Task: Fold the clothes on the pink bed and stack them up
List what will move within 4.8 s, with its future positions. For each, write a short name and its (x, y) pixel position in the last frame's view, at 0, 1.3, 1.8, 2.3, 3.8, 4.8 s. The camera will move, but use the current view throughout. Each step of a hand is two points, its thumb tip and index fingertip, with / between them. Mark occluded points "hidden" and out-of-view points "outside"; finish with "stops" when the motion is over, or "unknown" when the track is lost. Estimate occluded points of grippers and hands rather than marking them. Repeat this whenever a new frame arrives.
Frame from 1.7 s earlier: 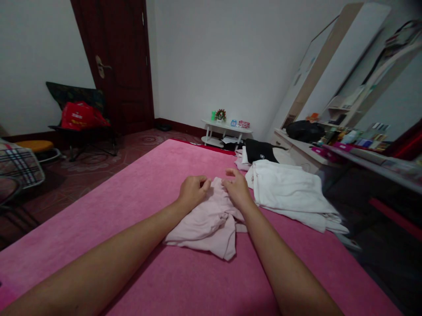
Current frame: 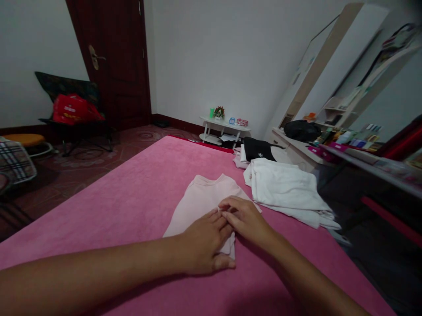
light pink shirt: (206, 205) hidden (286, 187) (280, 188) (292, 189) (292, 189)
left hand: (239, 270)/(242, 227) (171, 178)/(169, 189) (176, 183)/(169, 195) (184, 188)/(178, 192) (201, 181)/(197, 185) (201, 182)/(196, 185)

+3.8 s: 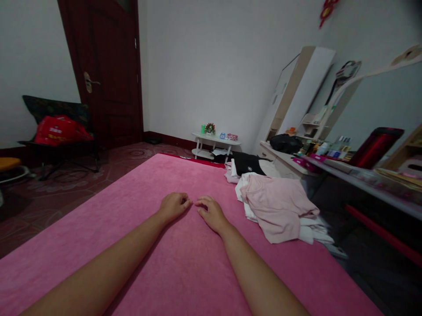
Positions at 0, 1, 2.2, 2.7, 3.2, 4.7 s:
light pink shirt: (280, 204) (280, 204) (284, 201) (273, 194) (194, 257) (190, 208)
left hand: (191, 201)/(187, 205) (192, 201)/(187, 205) (192, 202)/(187, 205) (192, 196)/(189, 198) (187, 198)/(188, 196) (154, 168)/(153, 167)
right hand: (199, 209)/(194, 205) (199, 209)/(194, 205) (249, 200)/(267, 187) (246, 179)/(244, 179) (216, 194)/(216, 184) (218, 194)/(223, 185)

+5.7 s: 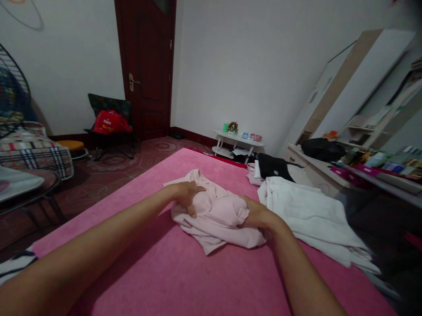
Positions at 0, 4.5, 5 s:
light pink shirt: (216, 212) (209, 162) (209, 162)
white shirt: (307, 212) (274, 220) (157, 147)
left hand: (192, 218)/(206, 190) (230, 182)/(224, 183) (157, 98)/(152, 100)
right hand: (239, 228)/(234, 202) (320, 174)/(318, 160) (271, 177)/(272, 172)

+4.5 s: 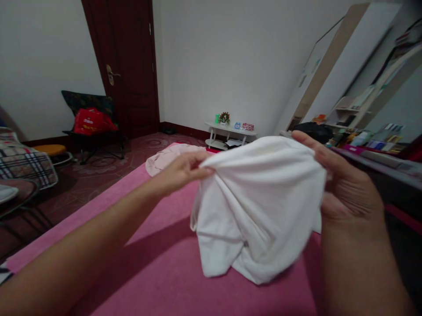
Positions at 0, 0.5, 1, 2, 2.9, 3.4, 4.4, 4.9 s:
white shirt: (257, 206) (138, 141) (148, 152) (163, 169) (161, 190) stops
white textured garment: hidden (307, 195) (307, 195) (299, 183) (211, 225) (238, 238) (171, 151) (166, 153)
left hand: (216, 171)/(211, 172) (130, 84)/(125, 87) unknown
right hand: (308, 153)/(305, 139) (260, 163)/(261, 157) (260, 166)/(261, 162) (267, 165)/(266, 168) (251, 169)/(252, 171) (295, 162)/(298, 163) (275, 187)/(279, 186) (287, 197)/(303, 193)

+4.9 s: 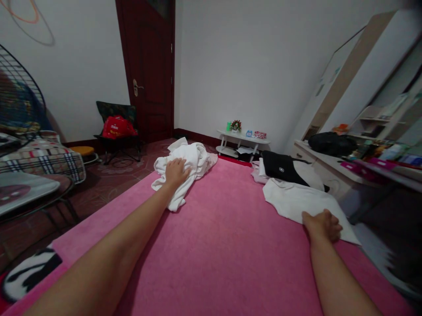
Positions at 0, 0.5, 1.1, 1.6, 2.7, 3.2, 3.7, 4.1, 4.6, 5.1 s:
white long-sleeved top: (307, 205) (304, 202) (211, 203) (211, 207) (251, 200) (242, 171) (228, 203) (228, 205) (242, 195) (172, 160)
left hand: (190, 169)/(187, 160) (185, 167)/(187, 164) (193, 163)/(195, 157) (217, 183)/(219, 177) (244, 208)/(241, 195) (190, 144)/(189, 148) (174, 149)/(171, 143) (223, 182)/(227, 172) (248, 191)/(247, 169) (188, 140)/(178, 123)
right hand: (304, 211)/(322, 208) (321, 208)/(324, 206) (254, 183)/(253, 185) (235, 197)/(242, 188) unknown

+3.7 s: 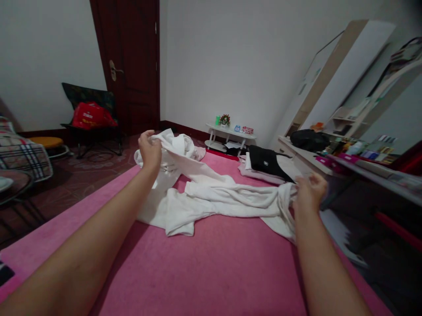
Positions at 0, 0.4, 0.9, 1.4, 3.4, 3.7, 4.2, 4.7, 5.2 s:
white long-sleeved top: (214, 197) (215, 198) (228, 188) (153, 152) (140, 168) stops
black and beige garment: (271, 163) (271, 163) (271, 163) (271, 163) (279, 158) (238, 150) (213, 194) (216, 196) (216, 190)
left hand: (157, 140)/(154, 134) (210, 176)/(214, 165) (234, 184)/(233, 162) (172, 131)/(160, 111) (213, 187)/(214, 174) (188, 157)/(190, 148) (186, 141)/(191, 141) (196, 175)/(199, 159) (204, 165)/(206, 166)
right hand: (295, 175)/(304, 170) (250, 204)/(253, 196) (264, 161)/(263, 153) (273, 159)/(274, 158) (303, 145)/(306, 141) (226, 177)/(220, 163) (240, 194)/(245, 183) (237, 208)/(235, 196) (258, 185)/(262, 187)

